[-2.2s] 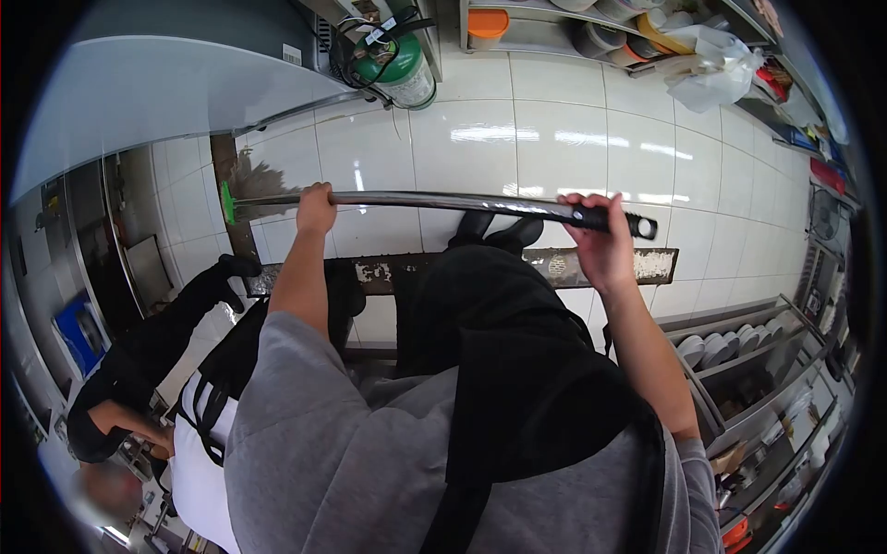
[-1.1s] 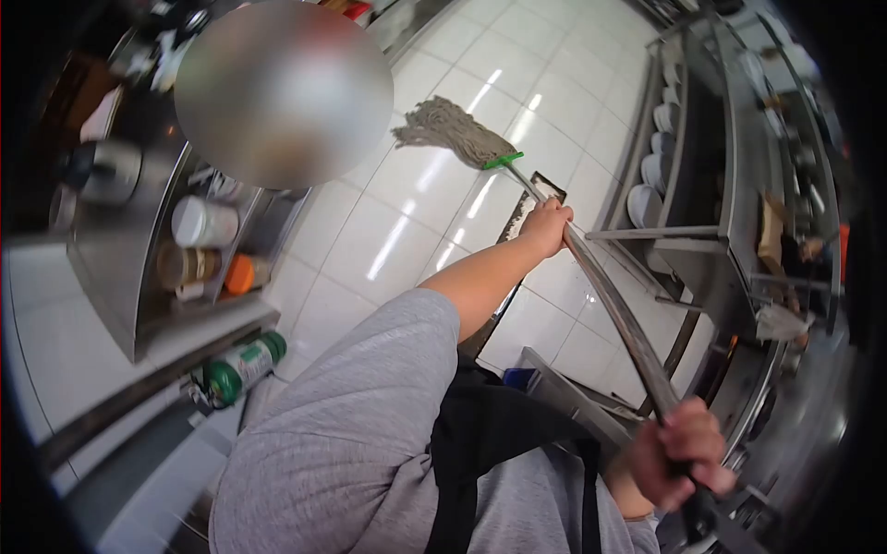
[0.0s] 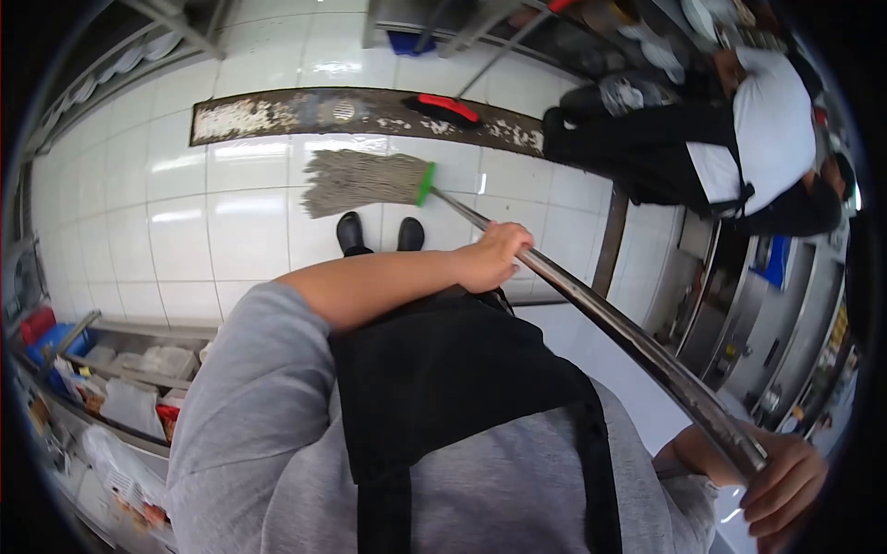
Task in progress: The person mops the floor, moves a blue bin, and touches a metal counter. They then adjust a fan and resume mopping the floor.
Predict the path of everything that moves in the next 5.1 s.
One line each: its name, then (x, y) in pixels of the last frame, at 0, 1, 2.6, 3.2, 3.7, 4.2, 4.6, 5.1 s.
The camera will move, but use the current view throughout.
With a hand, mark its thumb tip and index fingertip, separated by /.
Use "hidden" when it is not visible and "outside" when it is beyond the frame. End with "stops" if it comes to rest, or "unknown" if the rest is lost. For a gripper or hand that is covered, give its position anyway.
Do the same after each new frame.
string mop with metal handle and green clamp: (534, 260) (615, 260) outside outside hidden hidden hidden hidden
left hand: (508, 258)/(525, 238) (566, 281)/(595, 236) outside outside (224, 12)/(207, 18) outside outside/(246, 1) outside

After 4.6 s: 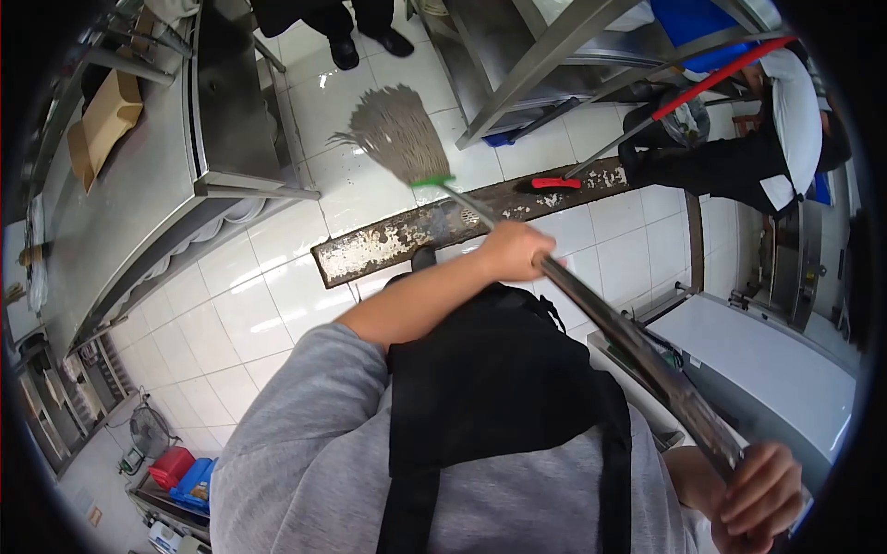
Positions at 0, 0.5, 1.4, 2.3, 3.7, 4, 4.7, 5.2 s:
string mop with metal handle and green clamp: (550, 267) (554, 210) (587, 424) (581, 411) (580, 430) (568, 418) (543, 319) (419, 158)
left hand: (560, 259)/(529, 251) (536, 194)/(519, 190) (553, 376)/(566, 372) (573, 413)/(573, 408) (576, 349)/(579, 346) (531, 340)/(543, 330) (543, 315)/(532, 313) (428, 170)/(435, 153)

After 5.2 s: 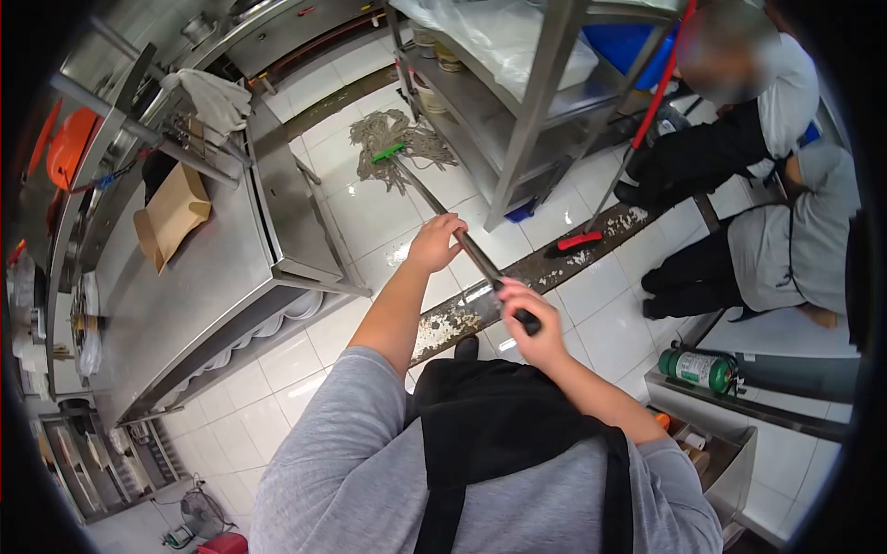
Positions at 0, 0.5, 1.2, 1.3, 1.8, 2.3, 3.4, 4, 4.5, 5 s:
string mop with metal handle and green clamp: (450, 229) (498, 250) (420, 146) (406, 135) (323, 34) (293, 24) (225, 37) (156, 123) (181, 88) (232, 33)
left hand: (460, 242)/(463, 227) (565, 273)/(559, 266) (417, 161)/(411, 155) (404, 151)/(397, 142) (365, 59)/(355, 68) (313, 52)/(309, 56) (246, 55)/(241, 59) (214, 99)/(203, 105) (211, 98)/(205, 101) (254, 47)/(251, 50)
right hand: (510, 314)/(513, 312) (793, 344)/(793, 278) (500, 128)/(505, 135) (469, 114)/(472, 120) outside outside outside (169, 116)/(170, 115) (217, 55)/(216, 56) outside

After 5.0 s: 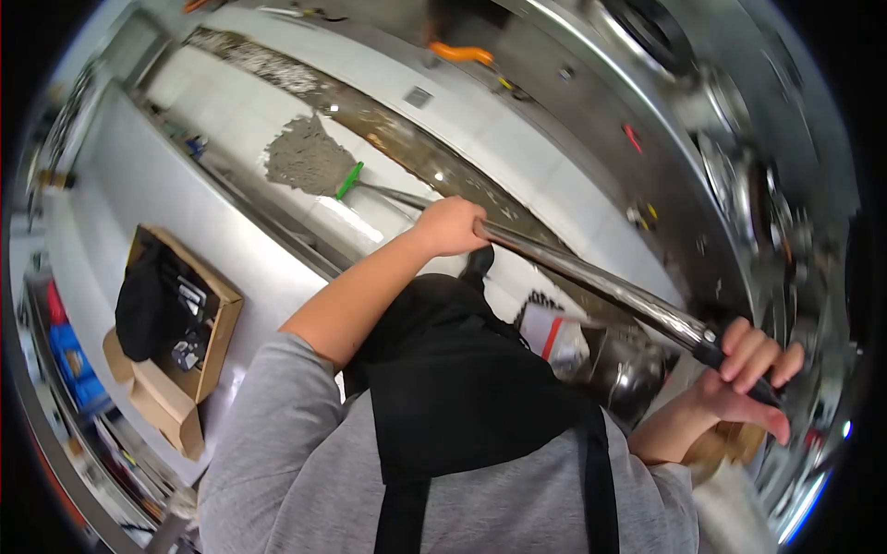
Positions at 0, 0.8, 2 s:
string mop with metal handle and green clamp: (485, 230) (562, 414) outside
left hand: (482, 241)/(477, 220) (563, 409)/(558, 392) (392, 544)/(398, 540)
right hand: (780, 439)/(776, 367) outside unknown

